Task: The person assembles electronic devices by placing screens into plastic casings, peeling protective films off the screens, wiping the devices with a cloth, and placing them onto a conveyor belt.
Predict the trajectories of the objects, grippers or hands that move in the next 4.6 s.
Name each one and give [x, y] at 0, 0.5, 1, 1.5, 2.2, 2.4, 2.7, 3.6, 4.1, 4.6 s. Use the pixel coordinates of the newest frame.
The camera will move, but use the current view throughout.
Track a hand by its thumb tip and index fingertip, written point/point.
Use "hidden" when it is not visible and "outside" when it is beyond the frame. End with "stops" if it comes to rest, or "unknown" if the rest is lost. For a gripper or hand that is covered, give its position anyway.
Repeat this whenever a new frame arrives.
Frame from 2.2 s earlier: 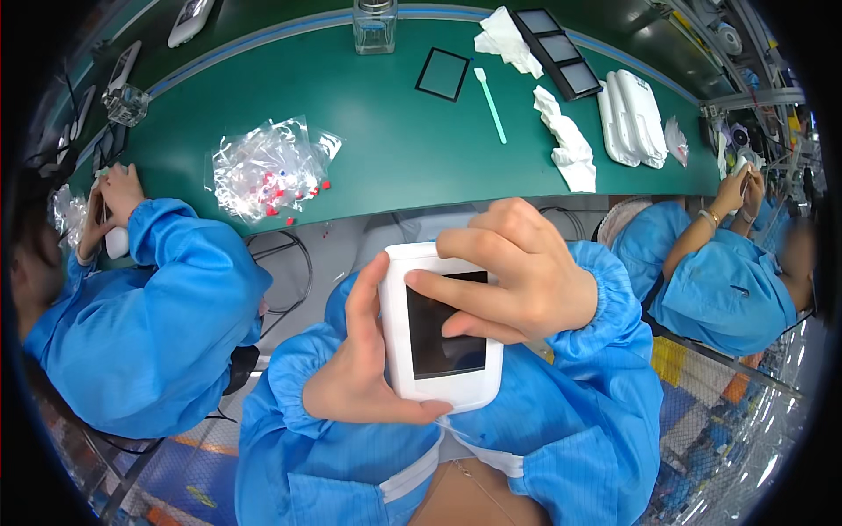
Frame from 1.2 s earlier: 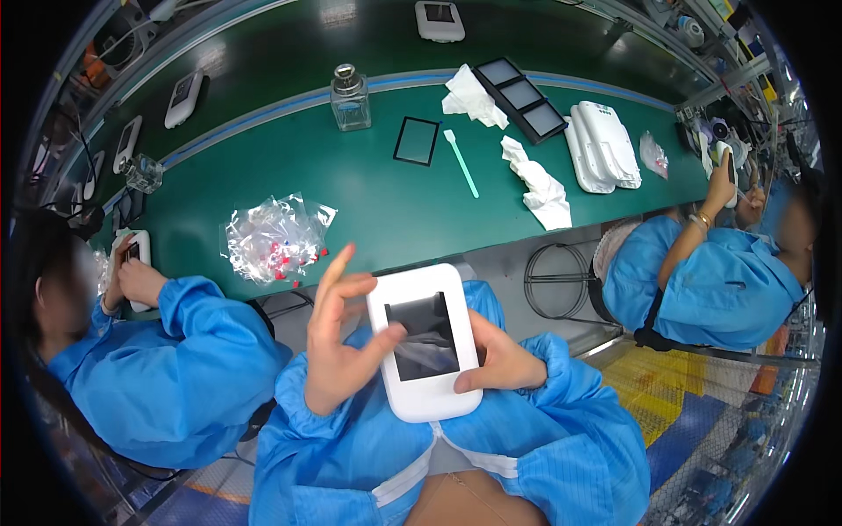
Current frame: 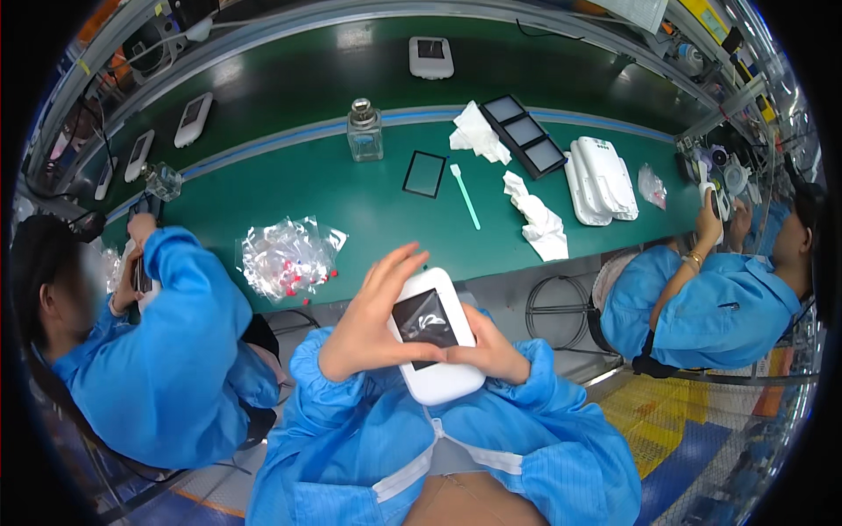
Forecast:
white handheld device with screen: [432, 335] [421, 339] [419, 87] [412, 67] stops
white handheld device with screen: hidden hidden hidden hidden [541, 222] [405, 282] [342, 280] [320, 319] [358, 312] [366, 301]
white wiping cloth: [537, 218] [537, 218] [537, 218] [537, 218] [537, 218] [537, 218] [537, 218] [537, 218] [527, 202] [483, 326]
clear protective film with red tab: hidden hidden hidden hidden [537, 217] [406, 275] [345, 274] hidden hidden hidden
left hand: [443, 344]/[427, 265] [405, 280]/[392, 256] [322, 483]/[330, 470] [292, 457]/[313, 436] [402, 275]/[436, 242] [343, 288]/[403, 256] [295, 301]/[350, 254] [257, 330]/[327, 271] [294, 319]/[366, 262] [299, 307]/[381, 254]
right hand: [440, 358]/[429, 304] [436, 367]/[422, 311] [431, 88]/[438, 87] [508, 81]/[521, 67] [567, 239]/[537, 211] [436, 285]/[436, 275] [365, 314]/[366, 305] [409, 221]/[408, 209] [522, 192]/[529, 188] [481, 323]/[477, 311]

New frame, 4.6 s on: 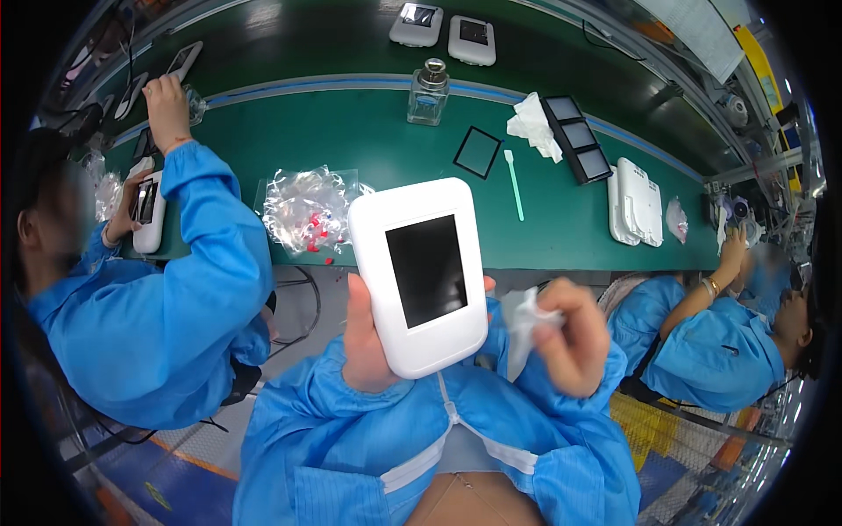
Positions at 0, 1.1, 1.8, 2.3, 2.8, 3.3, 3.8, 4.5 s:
white handheld device with screen: [421, 276] [416, 286] [417, 286] [421, 293] [439, 293] [442, 288] [429, 294] [423, 289]
white wiping cloth: [526, 322] [411, 317] [438, 317] [554, 289] [580, 234] [595, 271] [542, 316] [547, 379]
left hand: [344, 271]/[441, 228] [334, 278]/[426, 236] [340, 277]/[429, 237] [341, 271]/[439, 236] [354, 267]/[456, 243] [360, 267]/[463, 239] [340, 284]/[440, 241] [351, 279]/[437, 240]
right hand: [535, 320]/[535, 308] [437, 359]/[407, 315] [458, 365]/[448, 316] [601, 263]/[596, 237] [596, 228]/[602, 221] [646, 238]/[640, 233] [558, 352]/[559, 326] [521, 379]/[535, 384]

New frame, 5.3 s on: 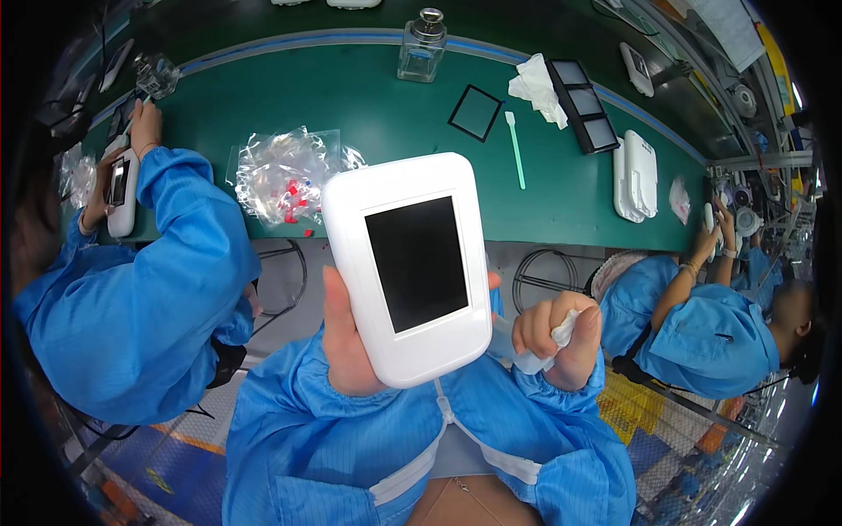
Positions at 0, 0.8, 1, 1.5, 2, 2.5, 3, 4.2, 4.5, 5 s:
white handheld device with screen: [410, 268] [402, 263] [400, 264] [399, 266] [396, 266] [421, 276] [429, 274] stops
white wiping cloth: [546, 343] [415, 335] [438, 311] [459, 312] [436, 329] [633, 232] [583, 160] [426, 304] [426, 329] [463, 321]
left hand: [320, 261]/[436, 212] [309, 279]/[406, 207] [307, 280]/[406, 207] [312, 307]/[394, 212] [313, 308]/[394, 210] [324, 252]/[456, 212] [333, 252]/[452, 213] [343, 265]/[442, 217] stops
right hand: [572, 324]/[557, 352] [433, 366]/[411, 339] [450, 347]/[440, 311] [472, 344]/[465, 305] [446, 358]/[447, 320] [648, 218]/[647, 202] [581, 161]/[585, 149] [449, 350]/[426, 310] [445, 374]/[425, 332] [475, 365]/[467, 324]

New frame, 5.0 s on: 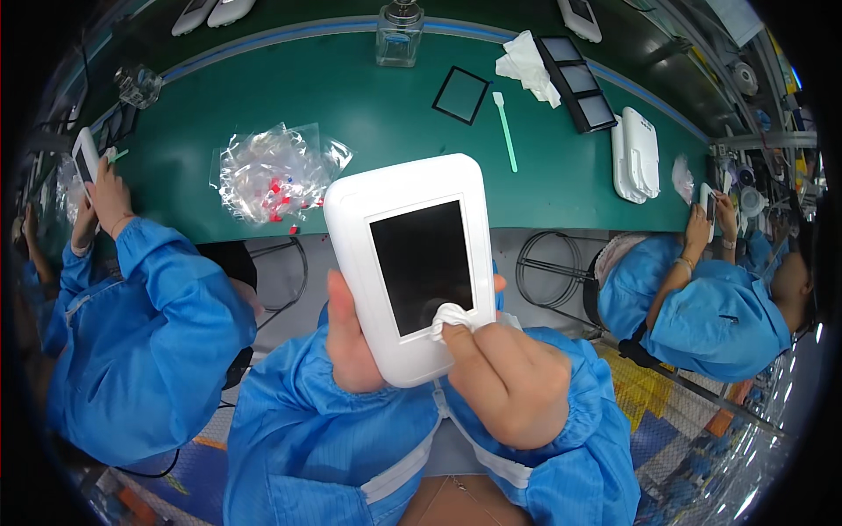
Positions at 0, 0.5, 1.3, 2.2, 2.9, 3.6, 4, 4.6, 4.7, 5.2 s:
white handheld device with screen: [414, 268] [413, 261] [438, 260] [415, 271] [270, 28] [386, 246] [407, 240] [420, 238] [418, 238] outside
white wiping cloth: [450, 320] [549, 249] [578, 196] [569, 189] stops
black-framed screen cover: [460, 95] [460, 95] [460, 95] [460, 88] [466, 97] [468, 95] hidden hidden hidden [459, 151]
left hand: [320, 267]/[431, 209] [323, 243]/[440, 198] [341, 232]/[459, 194] [301, 235]/[456, 196] [208, 43]/outside [257, 227]/[413, 159] [281, 224]/[400, 176] [301, 212]/[407, 172] [294, 206]/[409, 165] outside
right hand: [466, 363]/[454, 322] [548, 280]/[548, 245] [584, 197]/[580, 179] [478, 122]/[486, 86] [455, 133]/[468, 91] [466, 141]/[475, 113] [459, 215]/[469, 169] [483, 202]/[476, 174] [479, 189]/[474, 159] [470, 181]/[465, 149]

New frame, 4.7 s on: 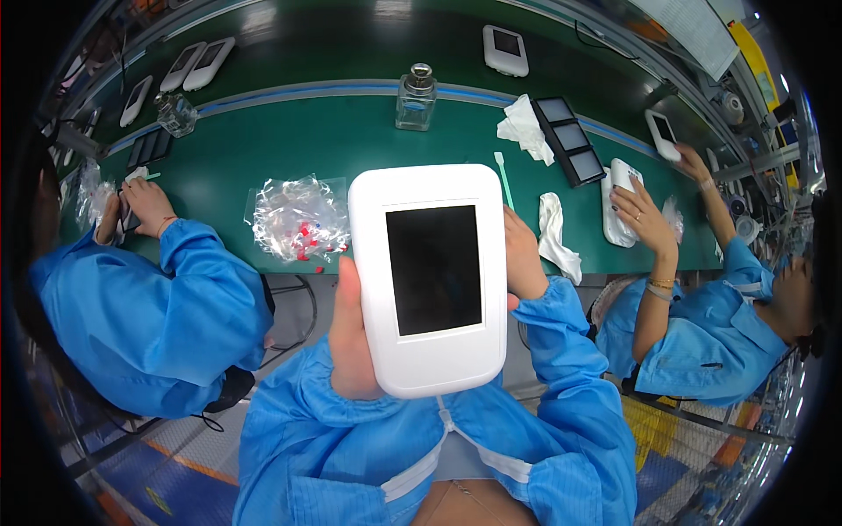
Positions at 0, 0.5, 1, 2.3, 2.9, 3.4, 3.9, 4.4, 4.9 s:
white handheld device with screen: [429, 277] [293, 37] [410, 255] [442, 271] [439, 277] [438, 276] [447, 284] [439, 266] [448, 219]
white wiping cloth: [556, 238] [556, 238] [556, 238] [564, 310] [473, 321] [556, 329] [577, 295] [578, 210] [578, 210]
black-framed screen cover: hidden [462, 209] [499, 218] [499, 218] [499, 218] [499, 218] [500, 265] [500, 301] [499, 330]
left hand: [336, 246]/[423, 220] [262, 47]/[302, 21] [325, 245]/[392, 211] [358, 261]/[425, 236] [352, 278]/[413, 251] [352, 272]/[415, 241] [363, 268]/[429, 246] [370, 242]/[426, 230] [417, 200]/[427, 210]
right hand: [479, 241]/[475, 215] [471, 235]/[467, 207] [507, 245]/[497, 224] [553, 319]/[558, 301] [485, 359]/[479, 311] [546, 331]/[554, 298] [568, 290]/[575, 262] [478, 274]/[479, 226] [513, 348]/[512, 340]

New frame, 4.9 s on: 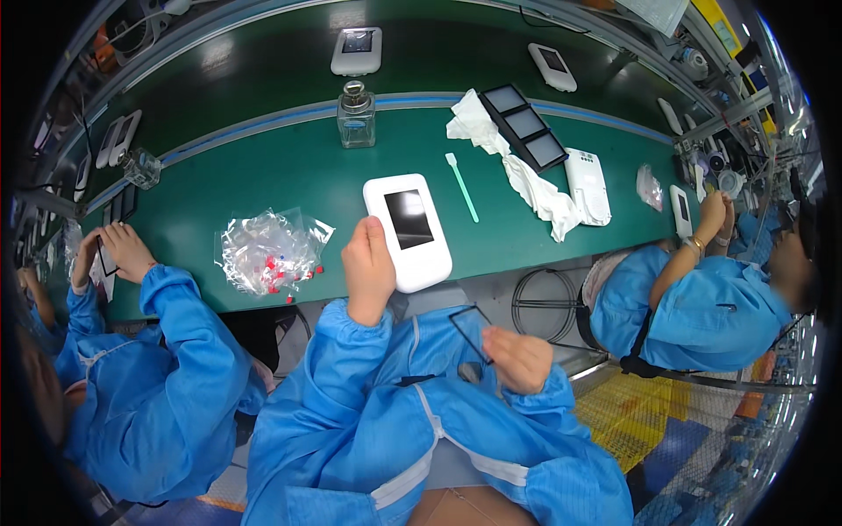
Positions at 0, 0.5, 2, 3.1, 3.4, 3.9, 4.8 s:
white handheld device with screen: [408, 230] [415, 229] [415, 229] [418, 232] [416, 236] [408, 345] [412, 377]
black-framed screen cover: [475, 333] [429, 343] [432, 213] [418, 220] [413, 222] [407, 342] [416, 372]
left hand: [371, 218]/[385, 224] [399, 335]/[406, 343] [300, 244]/[283, 231] [409, 248]/[394, 188] [402, 256]/[389, 195] [408, 384]/[383, 305] [409, 421]/[395, 333]
right hand: [493, 348]/[489, 341] [438, 376]/[439, 354] [410, 229]/[419, 181] [453, 213]/[461, 196] [434, 248]/[435, 247] [444, 378]/[447, 356] [442, 332]/[448, 331]

